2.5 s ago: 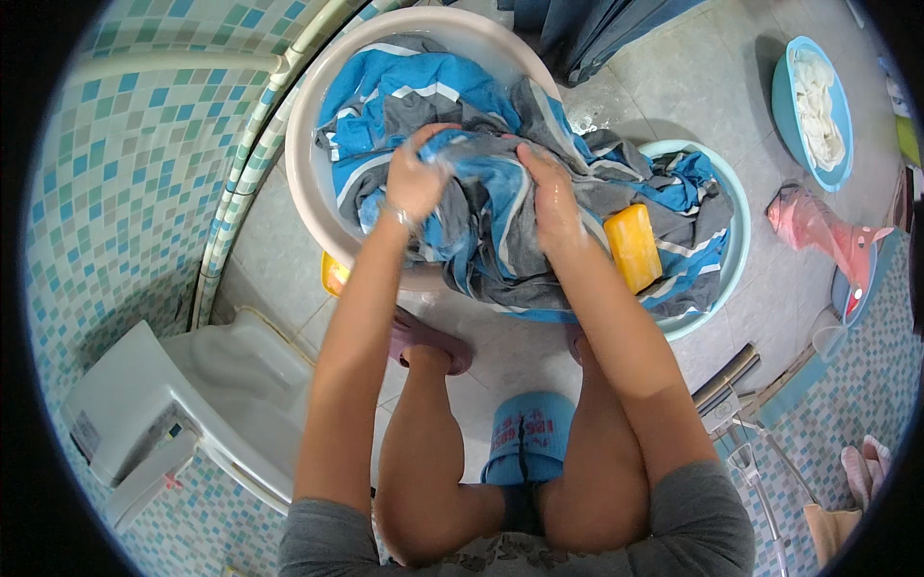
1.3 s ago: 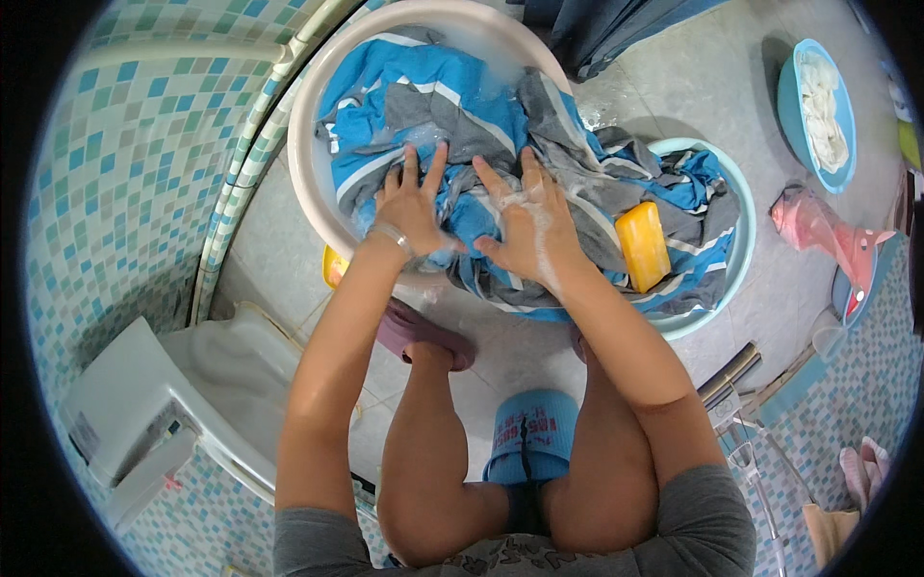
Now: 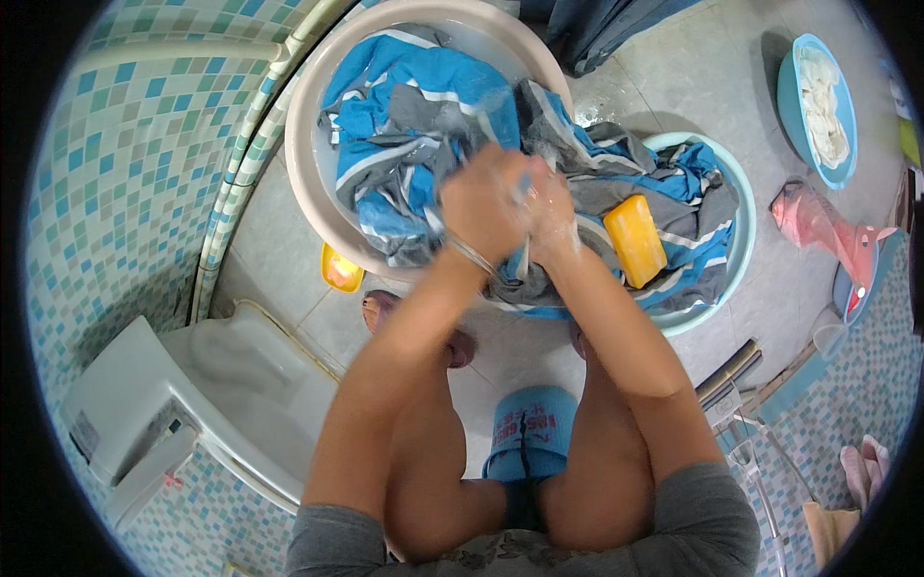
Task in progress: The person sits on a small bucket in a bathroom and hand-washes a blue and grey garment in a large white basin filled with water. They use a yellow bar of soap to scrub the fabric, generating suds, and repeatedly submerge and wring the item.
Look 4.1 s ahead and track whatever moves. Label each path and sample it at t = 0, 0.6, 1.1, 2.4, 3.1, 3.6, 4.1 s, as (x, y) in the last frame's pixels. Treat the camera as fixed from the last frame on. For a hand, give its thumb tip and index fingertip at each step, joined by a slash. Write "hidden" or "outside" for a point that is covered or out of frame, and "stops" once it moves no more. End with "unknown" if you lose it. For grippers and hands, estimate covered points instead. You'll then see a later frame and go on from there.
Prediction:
blue and grey striped garment: (491, 180) (481, 177) (502, 165) (478, 191) (492, 168) (493, 188) (475, 186)
left hand: (532, 164)/(515, 162) (465, 219)/(423, 131) (534, 241)/(540, 160) (414, 168)/(402, 131) (538, 217)/(532, 156) (381, 218)/(365, 176) (429, 180)/(421, 150)
right hand: (517, 163)/(504, 177) (477, 179)/(475, 113) (556, 143)/(514, 135) (468, 176)/(452, 141) (533, 156)/(498, 150) (539, 144)/(563, 136) (487, 171)/(480, 113)

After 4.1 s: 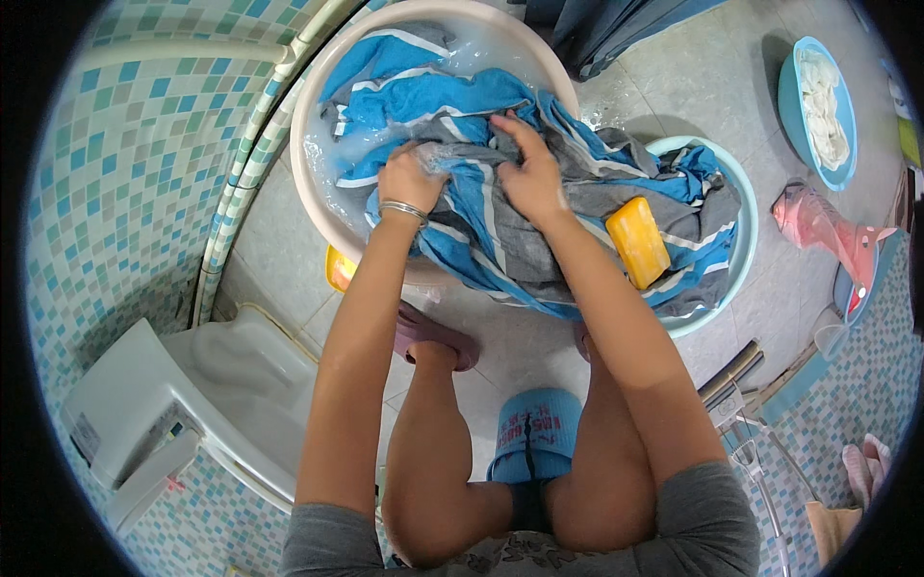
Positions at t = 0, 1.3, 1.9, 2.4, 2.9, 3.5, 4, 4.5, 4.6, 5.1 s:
blue and grey striped garment: (491, 188) (511, 181) (512, 198) (513, 191) (500, 195) (495, 196) (515, 189) (514, 186) (515, 182) (497, 195)
left hand: (446, 181)/(438, 151) (430, 202)/(407, 158) (413, 253)/(408, 241) (543, 175)/(522, 162) (477, 143)/(472, 153) (469, 213)/(419, 140) (481, 183)/(461, 136) (536, 183)/(512, 147) (542, 191)/(526, 163) (410, 187)/(377, 156)
right hand: (503, 174)/(498, 117) (543, 132)/(575, 99) (494, 164)/(521, 115) (504, 167)/(493, 163) (508, 158)/(497, 171) (502, 153)/(516, 114) (520, 127)/(502, 110) (532, 118)/(507, 131) (534, 119)/(512, 131) (606, 172)/(627, 141)

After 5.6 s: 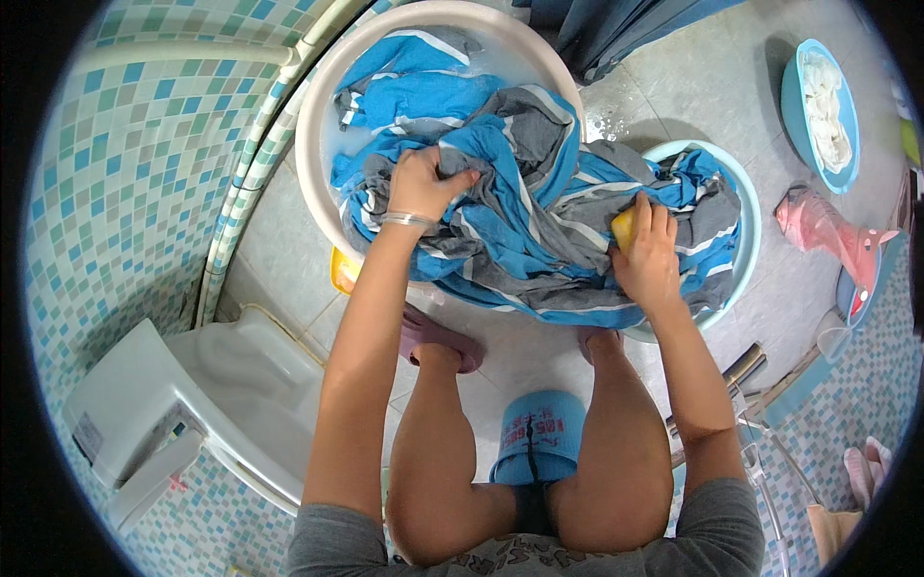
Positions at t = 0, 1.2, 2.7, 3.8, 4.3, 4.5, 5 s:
blue and grey striped garment: (502, 195) (507, 199) (513, 207) (519, 190) (500, 197) (516, 178) (498, 194)
yellow bar of soap: (632, 231) (522, 187) (545, 184) (668, 244) stops
left hand: (472, 184)/(448, 161) (490, 311)/(469, 299) (472, 328)/(465, 315) (503, 176)/(483, 145) (464, 121)/(461, 137) (538, 167)/(523, 176) (456, 132)/(446, 143)
right hand: (627, 248)/(646, 193) (486, 187)/(490, 150) (544, 209)/(521, 166) (515, 118)/(508, 110) (484, 160)/(475, 168) (517, 137)/(505, 143) (513, 147)/(500, 158)

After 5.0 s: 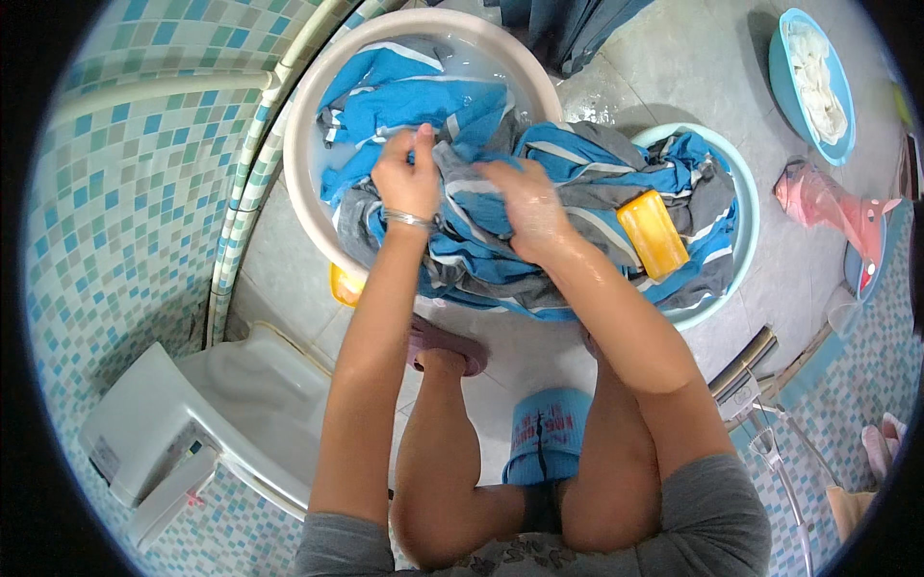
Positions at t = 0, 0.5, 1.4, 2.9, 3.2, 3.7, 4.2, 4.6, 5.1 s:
blue and grey striped garment: (488, 195) (505, 183) (506, 184) (499, 188) (510, 177) (487, 196) (506, 191) (496, 213) (506, 207)
left hand: (443, 137)/(434, 148) (465, 211)/(445, 174) (490, 154)/(478, 161) (456, 230)/(429, 188) (499, 177)/(482, 128) (465, 136)/(452, 135) (395, 190)/(373, 200) (474, 155)/(480, 123) (310, 215)/(301, 205)
right hand: (498, 147)/(487, 158) (540, 119)/(532, 98) (500, 138)/(484, 151) (539, 127)/(496, 125) (507, 142)/(487, 135) (494, 151)/(484, 168) (433, 278)/(440, 230) (530, 204)/(528, 182) (638, 202)/(650, 194)

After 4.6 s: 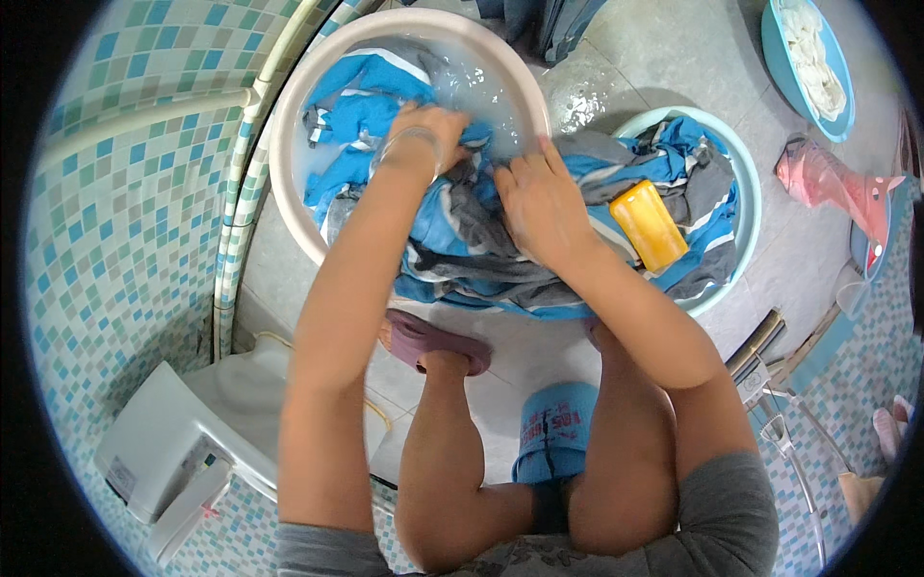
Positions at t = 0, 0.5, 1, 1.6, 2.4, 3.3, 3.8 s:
blue and grey striped garment: (484, 213) (491, 208) (485, 220) (468, 226) (491, 200) (505, 220) (485, 227)
left hand: (458, 155)/(462, 121) (298, 230)/(289, 220) (427, 189)/(444, 126) (347, 285)/(325, 217) (563, 158)/(551, 100) (497, 153)/(472, 118) (424, 162)/(414, 151)
right hand: (517, 202)/(514, 180) (628, 194)/(640, 186) (528, 231)/(511, 189) (476, 262)/(517, 191) (547, 127)/(523, 121) (532, 189)/(526, 202) (496, 281)/(531, 244)

